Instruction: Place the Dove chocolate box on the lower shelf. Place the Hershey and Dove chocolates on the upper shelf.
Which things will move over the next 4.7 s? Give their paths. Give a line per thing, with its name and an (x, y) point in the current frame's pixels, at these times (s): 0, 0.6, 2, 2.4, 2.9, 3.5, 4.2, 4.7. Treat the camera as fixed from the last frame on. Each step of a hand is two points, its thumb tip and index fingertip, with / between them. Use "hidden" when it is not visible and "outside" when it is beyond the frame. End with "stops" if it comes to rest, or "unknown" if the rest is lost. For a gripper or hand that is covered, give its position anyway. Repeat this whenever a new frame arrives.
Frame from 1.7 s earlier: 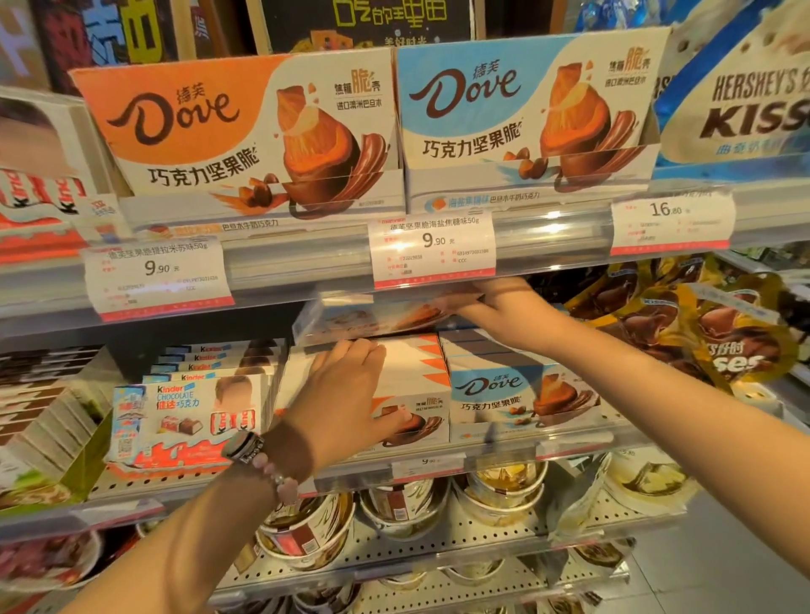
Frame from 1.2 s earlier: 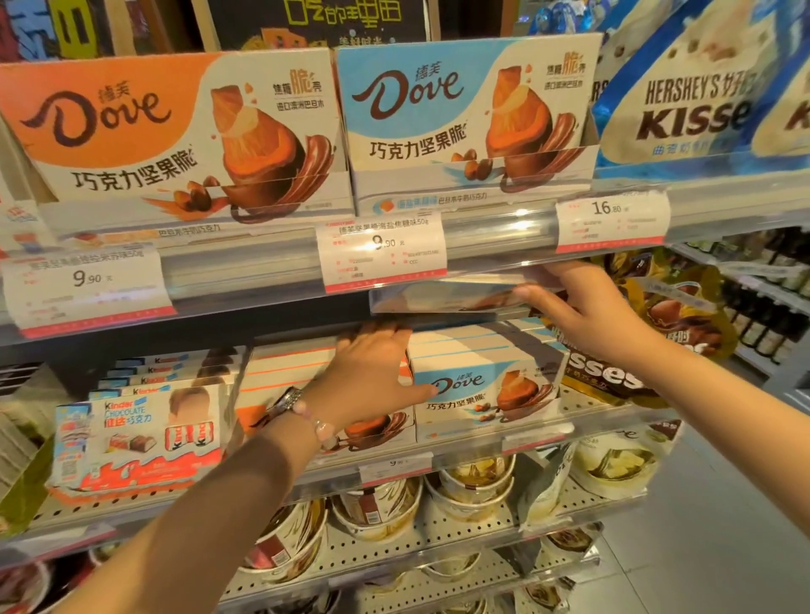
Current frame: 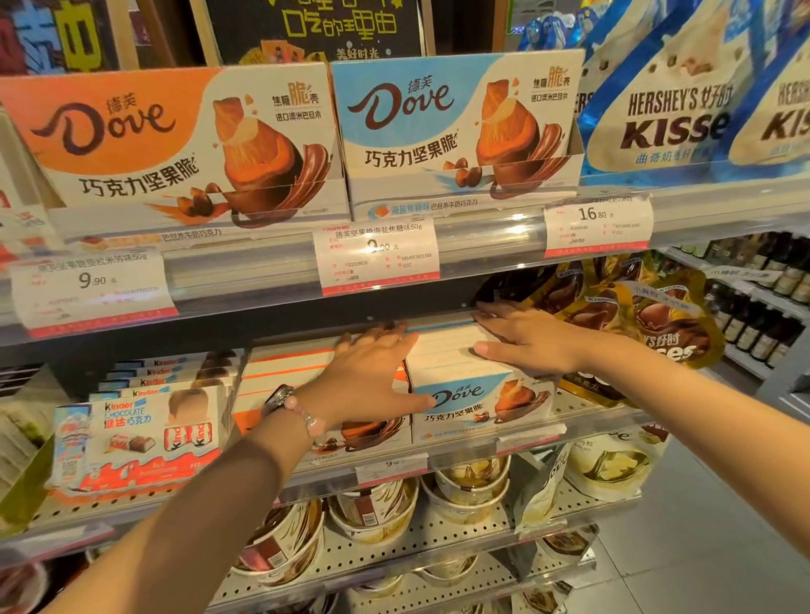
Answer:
brown Hershey's Kisses bag: (605, 339) (605, 339) (605, 339) (605, 339) (605, 339) (616, 350) (607, 356) (601, 353)
left hand: (435, 400)/(421, 324) (371, 405)/(361, 358) (301, 378)/(273, 368) (334, 364)/(316, 331) (595, 326)/(572, 285) (625, 322)/(610, 314) (613, 364)/(585, 344) (592, 352)/(564, 340)
right hand: (475, 346)/(469, 316) (437, 396)/(414, 324) (505, 335)/(511, 328) (518, 334)/(510, 329) (717, 297)/(763, 292) (648, 310)/(651, 312) (662, 330)/(658, 323) (654, 326)/(656, 326)

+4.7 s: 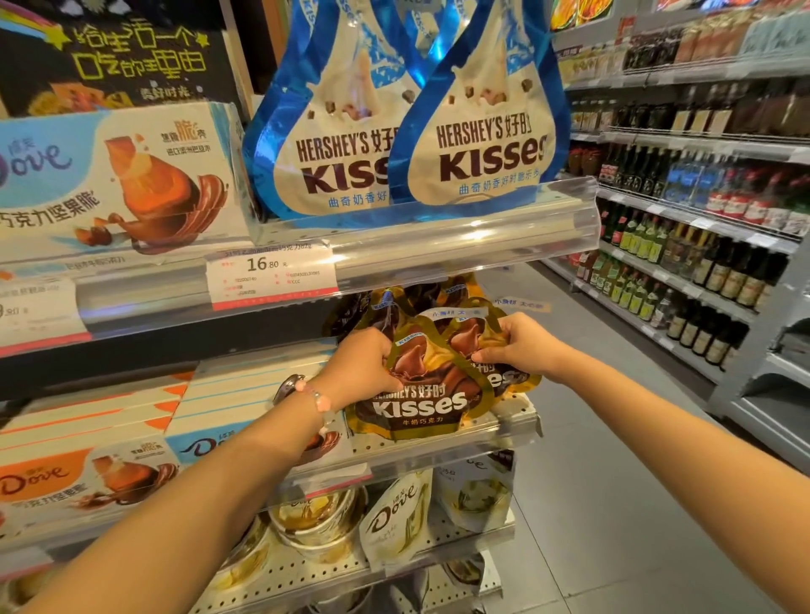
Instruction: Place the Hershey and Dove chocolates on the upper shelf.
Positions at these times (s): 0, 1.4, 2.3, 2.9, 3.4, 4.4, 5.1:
blue Hershey's Kisses bag: (335, 139) (349, 119) (340, 124) (342, 125) (321, 103) stops
left hand: (404, 385)/(382, 373) (359, 111)/outside (357, 121)/(361, 100) (333, 58)/(326, 58) (95, 66)/(80, 84) (11, 158)/(58, 136) outside/(33, 150)
right hand: (472, 356)/(478, 356) (471, 131)/outside (458, 142)/outside (471, 117)/(529, 10) (211, 116)/(191, 50) (95, 138)/(166, 139) (98, 148)/(149, 152)

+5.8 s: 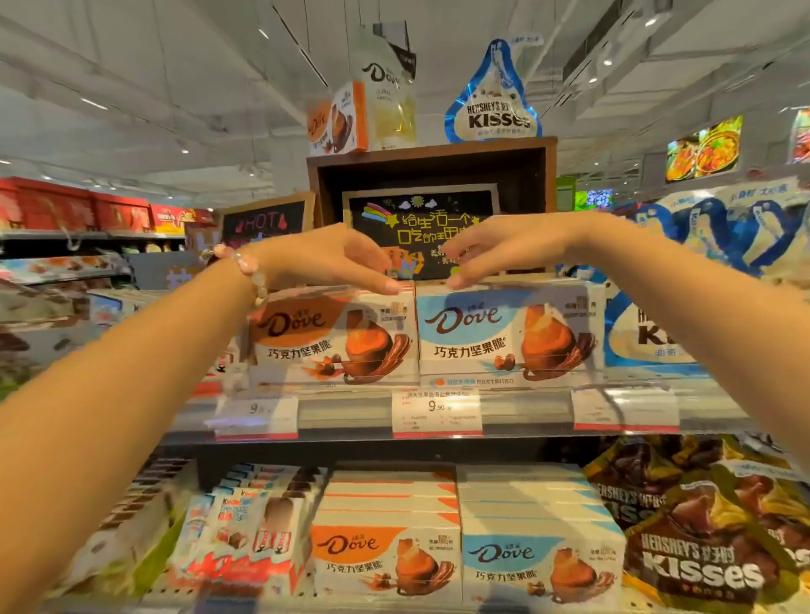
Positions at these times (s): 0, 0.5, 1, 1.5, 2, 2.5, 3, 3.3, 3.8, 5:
Kinder chocolate box: (209, 354) (209, 354) (209, 354) (209, 354) (209, 354) (209, 354) (209, 354) (209, 354) (172, 333) (170, 319)
left hand: (402, 286)/(399, 268) (317, 312)/(319, 301) (308, 315)/(325, 292) (301, 318)/(324, 295) (308, 318)/(329, 296) (297, 302)/(324, 286) (304, 303)/(323, 285) (259, 285)/(280, 284) (146, 303)/(158, 297) (133, 303)/(149, 290)
right hand: (439, 285)/(447, 263) (366, 311)/(386, 307) (378, 316)/(388, 303) (365, 309)/(379, 302) (357, 303)/(375, 313) (361, 303)/(379, 302) (363, 305)/(383, 301) (341, 303)/(374, 280) (192, 320)/(208, 298) (178, 317)/(186, 287)

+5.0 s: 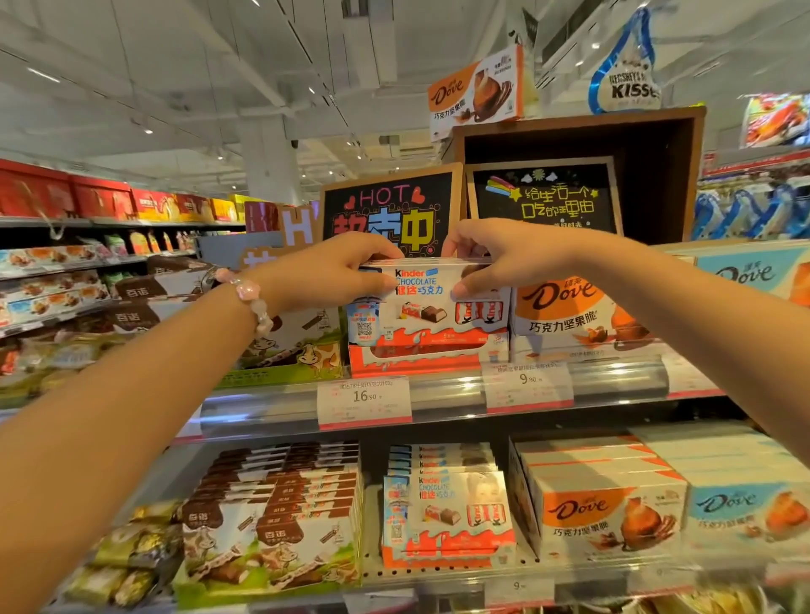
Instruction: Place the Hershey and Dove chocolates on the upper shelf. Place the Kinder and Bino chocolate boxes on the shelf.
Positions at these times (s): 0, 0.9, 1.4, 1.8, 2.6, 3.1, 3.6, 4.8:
Kinder chocolate box: (440, 295) (445, 289) (445, 290) (444, 323) (436, 324) (444, 326) stops
green and brown Bino chocolate display box: (272, 335) (272, 335) (272, 335) (272, 335) (272, 335) (272, 335) (272, 335) (244, 333)
left hand: (400, 281)/(413, 266) (400, 275)/(416, 251) (397, 284)/(411, 261) (400, 315)/(411, 291) (402, 329)/(405, 307) (411, 314)/(408, 289) (406, 308)/(416, 286) (217, 337)/(253, 266)
right hand: (445, 293)/(442, 262) (452, 288)/(446, 259) (453, 287)/(443, 262) (451, 308)/(433, 292) (460, 314)/(450, 287) (469, 324)/(458, 299) (460, 315)/(437, 285) (290, 289)/(287, 286)

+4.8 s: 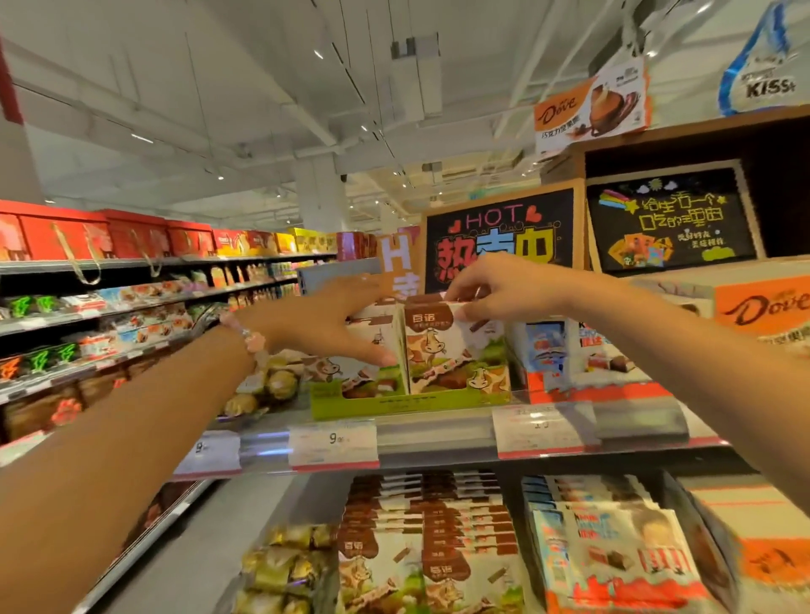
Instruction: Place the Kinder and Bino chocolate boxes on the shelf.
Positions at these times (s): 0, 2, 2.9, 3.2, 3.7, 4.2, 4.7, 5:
left hand: (395, 362)/(406, 291) (365, 339)/(365, 296) (351, 298)/(356, 293) (331, 286)/(351, 312) (334, 310)/(343, 316) (331, 289)/(354, 311) (322, 319)/(319, 308) (325, 313)/(324, 300)
right hand: (451, 312)/(441, 310) (444, 315)/(428, 265) (442, 336)/(430, 291) (432, 259)/(441, 253) (463, 266)/(482, 256) (463, 256)/(483, 257) (482, 252)/(501, 260) (456, 272)/(464, 250)

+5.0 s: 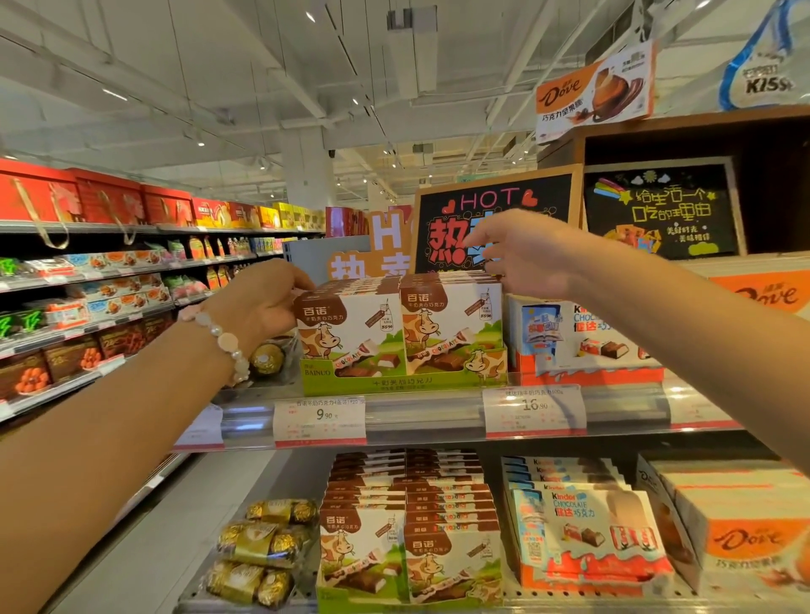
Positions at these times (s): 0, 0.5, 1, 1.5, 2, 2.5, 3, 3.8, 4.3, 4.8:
left hand: (316, 287)/(314, 273) (377, 286)/(354, 267) (392, 334)/(399, 286) (389, 336)/(395, 282) (438, 312)/(436, 280) (439, 313)/(437, 301) (440, 312)/(435, 289) (450, 331)/(443, 291) (433, 322)/(439, 282) (424, 306)/(425, 260)
right hand: (456, 250)/(463, 229) (438, 323)/(429, 271) (430, 322)/(435, 292) (441, 323)/(430, 294) (452, 196)/(457, 220) (453, 286)/(457, 293) (452, 274)/(448, 293) (415, 291)/(417, 274) (423, 296)/(417, 271) (423, 292)/(423, 255)

